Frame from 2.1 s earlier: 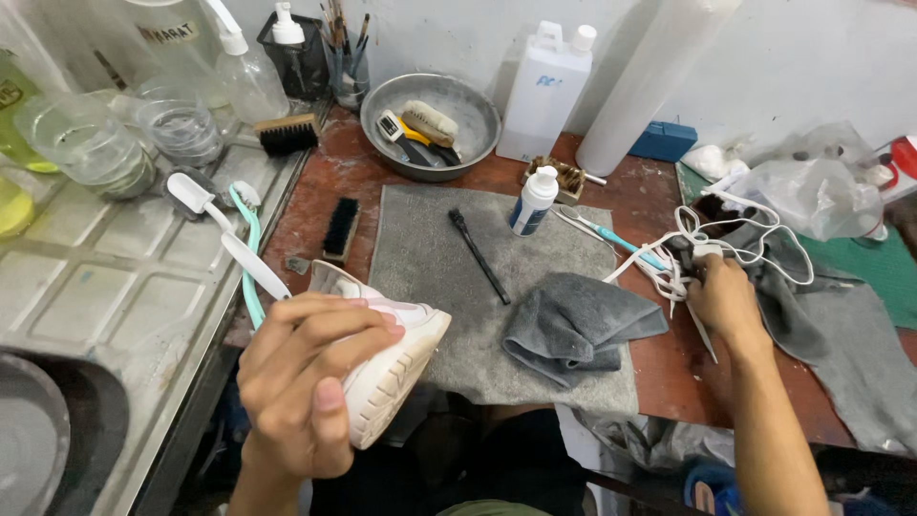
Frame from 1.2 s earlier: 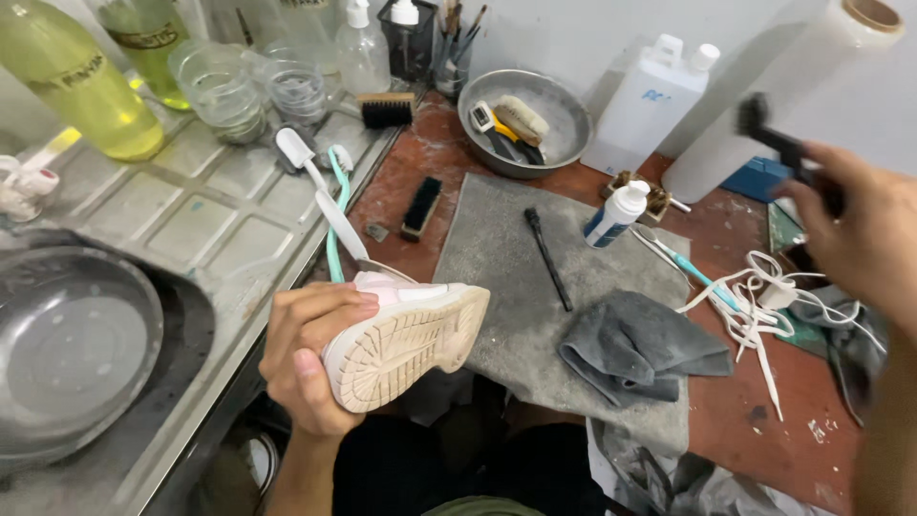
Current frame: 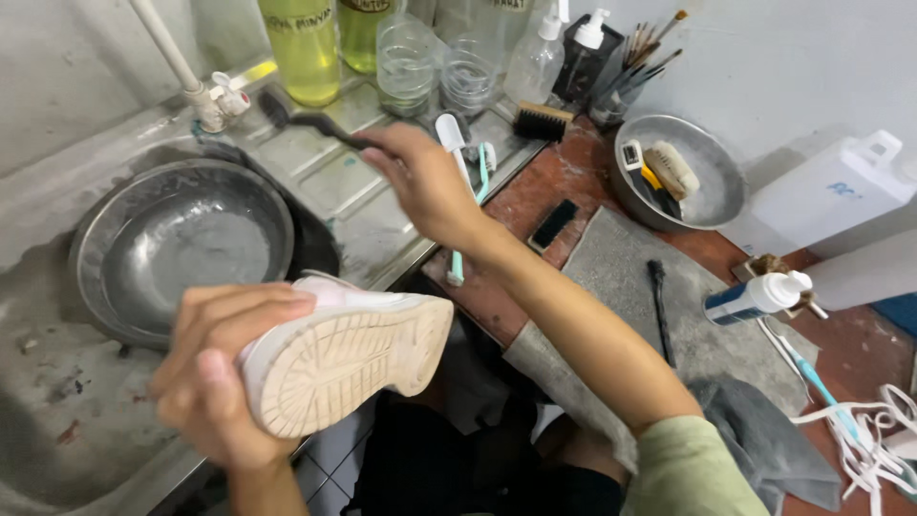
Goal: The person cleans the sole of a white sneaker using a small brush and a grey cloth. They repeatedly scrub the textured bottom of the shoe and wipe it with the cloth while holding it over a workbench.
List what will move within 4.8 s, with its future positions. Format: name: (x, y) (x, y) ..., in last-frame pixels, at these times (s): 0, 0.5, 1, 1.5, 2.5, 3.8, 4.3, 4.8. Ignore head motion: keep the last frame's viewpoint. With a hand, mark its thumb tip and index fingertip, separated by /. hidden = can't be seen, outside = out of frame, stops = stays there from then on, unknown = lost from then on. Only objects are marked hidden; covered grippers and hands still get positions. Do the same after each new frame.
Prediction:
white and pink sneaker: (347, 355) (660, 287) (678, 297) (676, 294) (674, 285) (668, 279) (669, 279) (678, 281)
black-handled scrubbing brush: (327, 128) (796, 271) (811, 269) (800, 256) (734, 311) (717, 294) (714, 294) (722, 303)
large metal water basin: (183, 251) (183, 251) (183, 251) (183, 251) (183, 251) (144, 201) (266, 198) (366, 180)
left hand: (212, 364)/(303, 316) (703, 176)/(685, 220) (754, 186)/(731, 229) (740, 179)/(724, 225) (90, 292)/(71, 290) (111, 300)/(129, 292) (216, 264)/(222, 262) (312, 235)/(288, 223)
right hand: (363, 154)/(353, 136) (842, 275)/(781, 255) (797, 243)/(837, 271) (795, 230)/(822, 255) (795, 270)/(754, 291) (750, 253)/(741, 283) stops

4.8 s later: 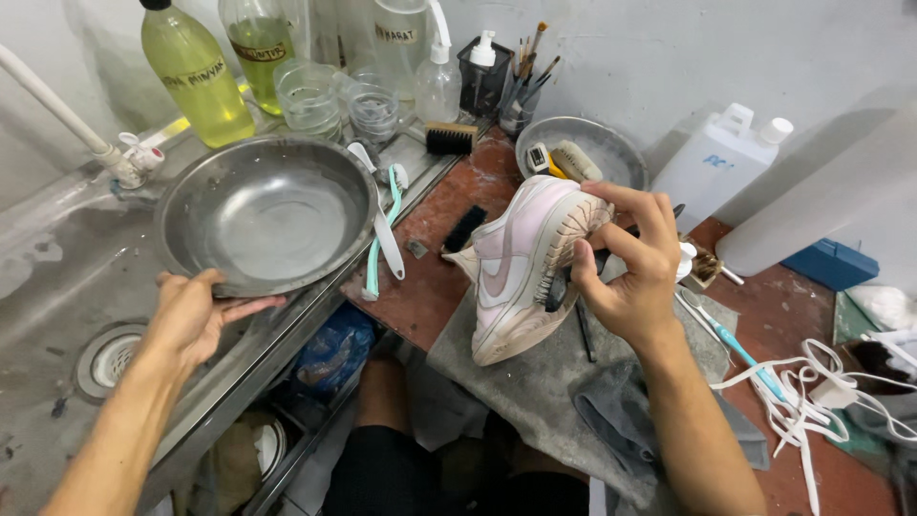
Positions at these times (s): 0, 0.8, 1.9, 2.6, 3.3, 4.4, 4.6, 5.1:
white and pink sneaker: (530, 265) (516, 264) (431, 296) (523, 292) (539, 293) (539, 289) (536, 291) (542, 297)
black-handled scrubbing brush: (570, 280) (561, 277) (351, 191) (651, 245) (627, 259) (619, 251) (606, 255) (625, 250)
left hand: (220, 273)/(199, 265) (398, 200)/(404, 175) (378, 243)/(444, 201) (558, 185)/(594, 154) (568, 178)/(593, 156) (550, 175)/(577, 157) (548, 174)/(574, 155) (553, 180)/(582, 163)
right hand: (582, 234)/(590, 257) (563, 226)/(579, 253) (367, 180)/(367, 176) (635, 216)/(672, 256) (634, 217)/(658, 252) (630, 210)/(641, 252) (624, 210)/(627, 249) (643, 211)/(638, 254)

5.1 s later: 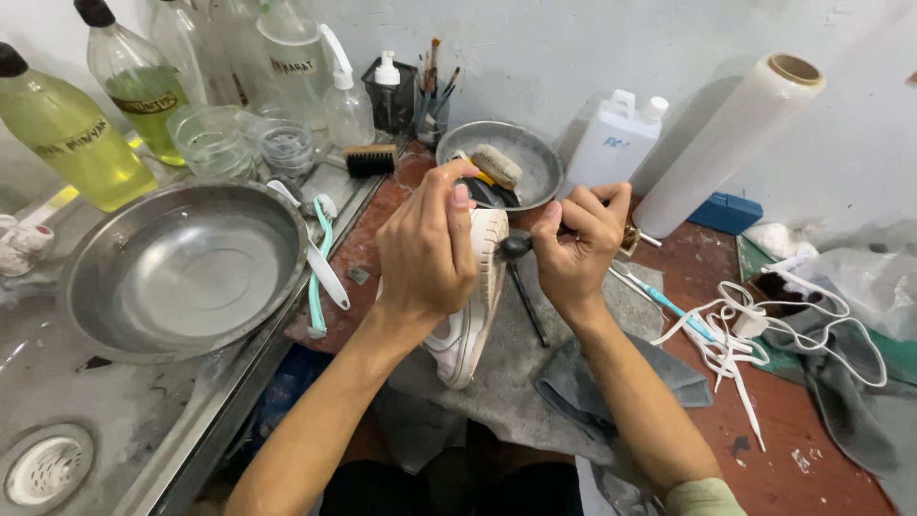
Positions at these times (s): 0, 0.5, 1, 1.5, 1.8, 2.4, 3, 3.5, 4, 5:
white and pink sneaker: (473, 301) (469, 297) (449, 292) (453, 350) (475, 293) (463, 366) (444, 368) (408, 306) (358, 371) (444, 307)
black-handled scrubbing brush: (542, 239) (531, 241) (663, 367) (526, 256) (541, 316) (624, 142) (521, 251) (607, 275) (266, 244) (525, 251)
dark grey wiping cloth: (580, 390) (580, 390) (599, 377) (489, 285) (485, 322) (530, 269) (471, 304) (601, 347) (560, 340) (560, 340)
left hand: (458, 191)/(482, 170) (444, 195)/(470, 174) (408, 196)/(434, 176) (483, 198)/(494, 164) (493, 198)/(493, 154) (538, 248)/(518, 194) (507, 213)/(459, 121) (338, 242)/(341, 175) (296, 375)/(334, 296) (421, 226)/(447, 178)
right hand: (548, 201)/(554, 241) (537, 204)/(549, 244) (646, 377)/(654, 382) (512, 210)/(511, 209) (521, 279)/(523, 285) (516, 165)/(545, 172) (522, 222)/(529, 224) (624, 288)/(626, 268) (304, 233)/(286, 225) (522, 225)/(543, 250)

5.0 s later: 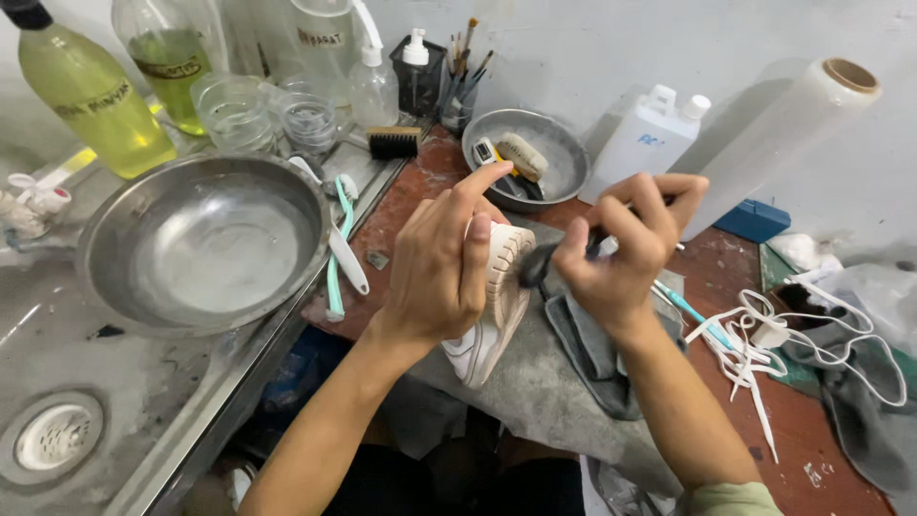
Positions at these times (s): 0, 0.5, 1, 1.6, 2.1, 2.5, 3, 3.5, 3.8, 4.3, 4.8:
white and pink sneaker: (491, 301) (513, 306) (521, 301) (532, 309) (530, 303) (515, 318) (406, 403) (436, 330) (515, 317) (533, 318) (528, 318)
black-handled scrubbing brush: (573, 248) (618, 222) (596, 251) (590, 266) (587, 261) (583, 199) (293, 247) (468, 149) (600, 255) (611, 255) (611, 254)
left hand: (477, 216)/(502, 168) (519, 213)/(547, 172) (530, 202)/(549, 152) (540, 211)/(556, 155) (525, 209)/(545, 158) (496, 240)/(519, 184) (374, 440)/(398, 356) (403, 278)/(409, 199) (519, 249)/(532, 174) (541, 241)/(556, 172) (526, 239)/(546, 175)
right hand: (575, 222)/(591, 249) (620, 205)/(634, 238) (613, 213)/(615, 267) (630, 229)/(614, 276) (622, 226)/(607, 269) (592, 168)/(586, 214) (315, 230)/(312, 237) (480, 155)/(468, 162) (616, 216)/(618, 258) (638, 215)/(641, 256) (613, 218)/(613, 238)

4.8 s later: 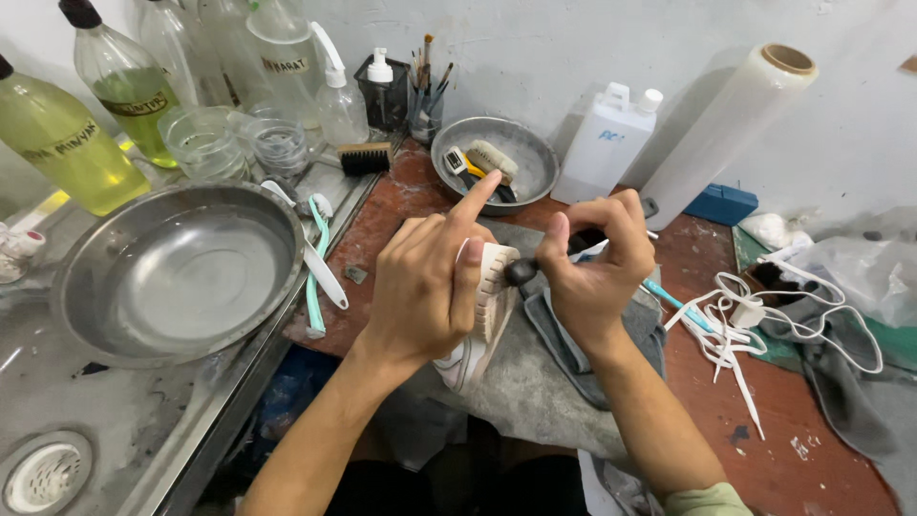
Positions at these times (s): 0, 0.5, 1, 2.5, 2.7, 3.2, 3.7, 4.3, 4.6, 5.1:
white and pink sneaker: (483, 315) (473, 310) (409, 368) (450, 284) (448, 285) (439, 296) (388, 374) (394, 306) (438, 293) (441, 295)
black-handled scrubbing brush: (566, 248) (564, 236) (347, 215) (533, 247) (533, 242) (525, 223) (274, 260) (487, 184) (528, 241) (525, 226)
left hand: (473, 239)/(490, 177) (453, 230)/(473, 175) (358, 370)/(384, 288) (451, 201)/(469, 146) (448, 199)/(467, 149) (424, 229)/(452, 181) (375, 395)/(413, 333) (363, 241)/(392, 192) (431, 214)/(453, 175) (423, 216)/(451, 187)
right hand: (565, 213)/(567, 232) (564, 209)/(564, 222) (366, 222)/(362, 209) (516, 255)/(530, 233) (513, 254)/(527, 234) (514, 214)/(522, 204) (299, 245)/(296, 247) (478, 183)/(468, 166) (513, 215)/(546, 239) (510, 202)/(540, 227)

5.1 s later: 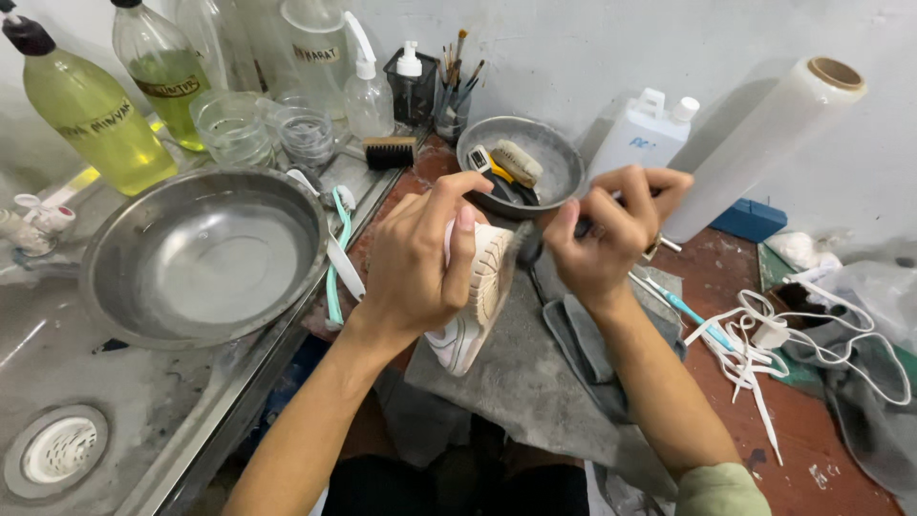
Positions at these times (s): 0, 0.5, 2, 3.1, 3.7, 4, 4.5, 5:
white and pink sneaker: (477, 297) (472, 297) (442, 383) (464, 306) (462, 290) stops
black-handled scrubbing brush: (562, 232) (551, 239) (330, 229) (533, 267) (532, 242) (536, 236) (533, 248) (544, 248)
left hand: (466, 216)/(494, 188) (458, 214)/(486, 191) (421, 389)/(450, 336) (457, 233)/(475, 199) (443, 215)/(464, 194) (442, 214)/(462, 193) (436, 214)/(456, 193) (438, 220)/(457, 197)
right hand: (549, 207)/(576, 234) (544, 216)/(563, 237) (338, 219)/(346, 207) (533, 229)/(558, 252) (533, 214)/(552, 241) (534, 214)/(553, 242) (533, 218)/(551, 246) (535, 230)/(556, 261)

